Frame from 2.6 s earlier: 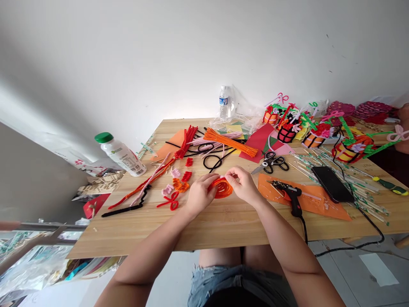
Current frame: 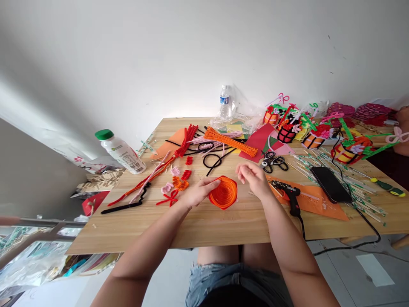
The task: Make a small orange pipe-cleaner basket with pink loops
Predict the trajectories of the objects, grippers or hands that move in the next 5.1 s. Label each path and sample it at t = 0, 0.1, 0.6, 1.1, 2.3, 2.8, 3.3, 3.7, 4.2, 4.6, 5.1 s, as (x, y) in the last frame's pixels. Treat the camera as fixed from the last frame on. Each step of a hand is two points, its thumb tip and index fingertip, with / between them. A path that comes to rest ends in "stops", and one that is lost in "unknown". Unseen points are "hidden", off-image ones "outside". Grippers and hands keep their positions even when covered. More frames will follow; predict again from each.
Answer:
orange pipe-cleaner basket with pink ribs: (223, 192) (223, 191) (221, 183) (221, 182) (216, 180) (217, 185) (213, 185) (210, 184) (217, 179) (220, 177) (217, 173)
left hand: (221, 181)/(225, 182) (221, 180)/(224, 180) (220, 176)/(222, 174) (220, 177)/(220, 173) (215, 173)/(216, 172) (216, 177)/(219, 177) unknown
right hand: (240, 167)/(240, 175) (250, 161)/(248, 170) (227, 182)/(226, 177) (236, 170)/(233, 174) (268, 155)/(264, 161) (227, 180)/(229, 183) (272, 153)/(268, 164) (227, 179)/(226, 181) (262, 157)/(266, 170) (219, 184)/(220, 186) (241, 167)/(240, 174)

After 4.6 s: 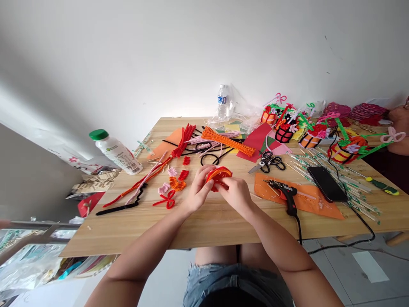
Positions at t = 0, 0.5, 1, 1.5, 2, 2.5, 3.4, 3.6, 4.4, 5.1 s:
orange pipe-cleaner basket with pink ribs: (218, 177) (214, 173) (221, 184) (223, 184) (222, 186) (207, 181) (211, 187) (213, 189) (211, 193) (202, 192)
left hand: (213, 180)/(217, 169) (209, 177)/(206, 163) (219, 184)/(220, 172) (221, 183)/(221, 175) (219, 182)/(220, 177) (211, 178)/(212, 172) (215, 186)/(218, 183) (214, 187)/(219, 183) (214, 190)/(220, 189) (211, 180)/(216, 189)
right hand: (217, 184)/(217, 186) (238, 167)/(238, 173) (226, 175)/(222, 174) (243, 171)/(241, 172) (230, 173)/(229, 177) (256, 158)/(256, 161) (222, 187)/(222, 188) (233, 177)/(231, 181) (222, 190)/(221, 192) (242, 169)/(241, 176)

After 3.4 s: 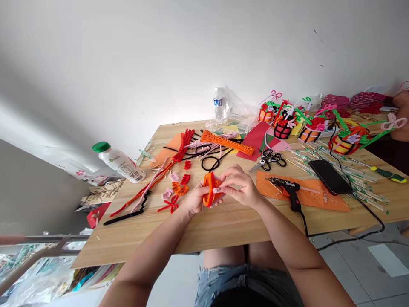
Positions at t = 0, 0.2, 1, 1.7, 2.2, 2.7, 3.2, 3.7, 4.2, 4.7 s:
orange pipe-cleaner basket with pink ribs: (212, 189) (214, 191) (211, 195) (203, 195) (206, 190) (204, 188) (204, 186) (207, 185) stops
left hand: (216, 188)/(219, 185) (215, 189)/(220, 184) (215, 191)/(221, 191) (211, 182)/(216, 190) (208, 181)/(217, 185) (206, 176)/(213, 181) (205, 177)/(213, 181) (208, 178)/(213, 184) (210, 179)/(213, 179) (215, 183)/(214, 177)
right hand: (221, 188)/(221, 189) (231, 178)/(230, 182) (222, 191)/(221, 194) (240, 169)/(240, 176) (220, 191)/(217, 191) (237, 173)/(235, 180) (228, 178)/(230, 183) (221, 184)/(220, 185) (254, 162)/(254, 172) (217, 188)/(214, 187)

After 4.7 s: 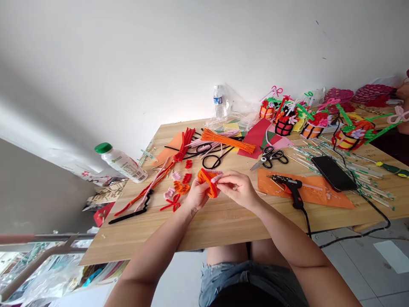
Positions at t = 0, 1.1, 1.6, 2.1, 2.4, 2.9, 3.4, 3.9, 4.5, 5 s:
orange pipe-cleaner basket with pink ribs: (209, 182) (207, 178) (206, 182) (210, 185) (209, 185) (211, 187) (210, 191) (211, 189) (211, 189) (217, 190)
right hand: (218, 186)/(215, 186) (214, 187)/(216, 188) (227, 170)/(229, 175) (221, 183)/(220, 185) (223, 181)/(222, 184) (225, 182)/(223, 187) (226, 183)/(225, 185) (230, 174)/(228, 175) (220, 184)/(218, 175) (224, 173)/(221, 180)

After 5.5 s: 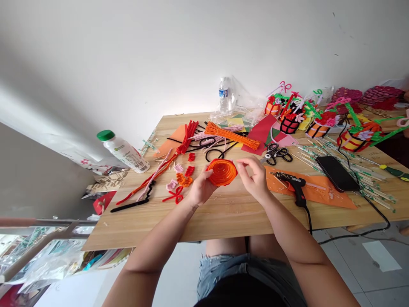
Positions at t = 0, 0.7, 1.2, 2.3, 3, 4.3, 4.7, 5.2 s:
orange pipe-cleaner basket with pink ribs: (222, 172) (223, 172) (222, 170) (223, 170) (219, 169) (230, 179) (227, 178) (224, 171)
left hand: (213, 169)/(219, 163) (218, 171)/(218, 162) (216, 169)/(218, 161) (218, 172)/(218, 161) (206, 164)/(215, 159) (223, 177)/(225, 170) (221, 176)/(223, 169) (216, 169)/(221, 164)
right hand: (239, 165)/(235, 163) (225, 176)/(223, 179) (224, 178)/(222, 178) (226, 178)/(223, 180) (242, 162)/(244, 166) (234, 170)/(234, 175) (232, 175)/(235, 178) (231, 173)/(231, 175)

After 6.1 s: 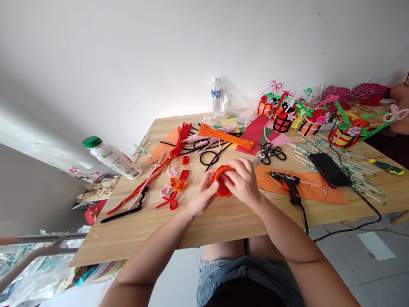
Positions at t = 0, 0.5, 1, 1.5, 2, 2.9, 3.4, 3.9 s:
orange pipe-cleaner basket with pink ribs: (223, 181) (217, 179) (214, 174) (218, 173) (220, 164) (215, 168) stops
left hand: (218, 181)/(219, 172) (201, 172)/(216, 168) (198, 166)/(216, 163) (208, 175)/(213, 166) (210, 175)/(215, 165) (220, 181)/(220, 182) (217, 177)/(221, 182) (206, 168)/(215, 161)
right hand: (226, 174)/(225, 176) (232, 166)/(233, 165) (240, 162)/(234, 169) (229, 169)/(230, 164) (235, 170)/(236, 166) (225, 174)/(225, 163) (225, 173)/(227, 166) (225, 178)/(217, 174)

